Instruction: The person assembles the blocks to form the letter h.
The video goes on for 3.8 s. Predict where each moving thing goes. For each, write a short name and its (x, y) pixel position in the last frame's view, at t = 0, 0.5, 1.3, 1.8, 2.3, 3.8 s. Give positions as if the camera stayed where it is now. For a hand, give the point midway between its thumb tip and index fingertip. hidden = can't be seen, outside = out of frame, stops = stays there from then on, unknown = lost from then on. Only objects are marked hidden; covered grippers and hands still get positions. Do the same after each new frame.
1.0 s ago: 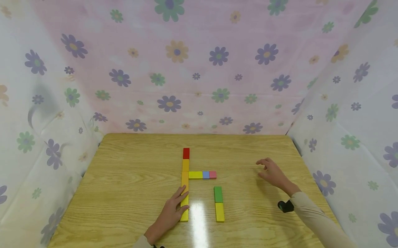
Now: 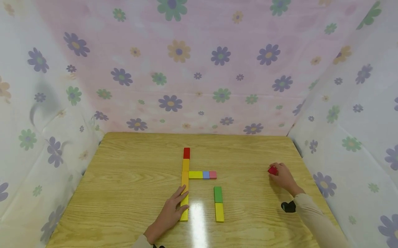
small crimson square block: (272, 170) (270, 170) (264, 171) (255, 170) (246, 171) (217, 183)
right hand: (274, 171) (274, 173) (267, 172) (259, 171) (250, 173) (220, 190)

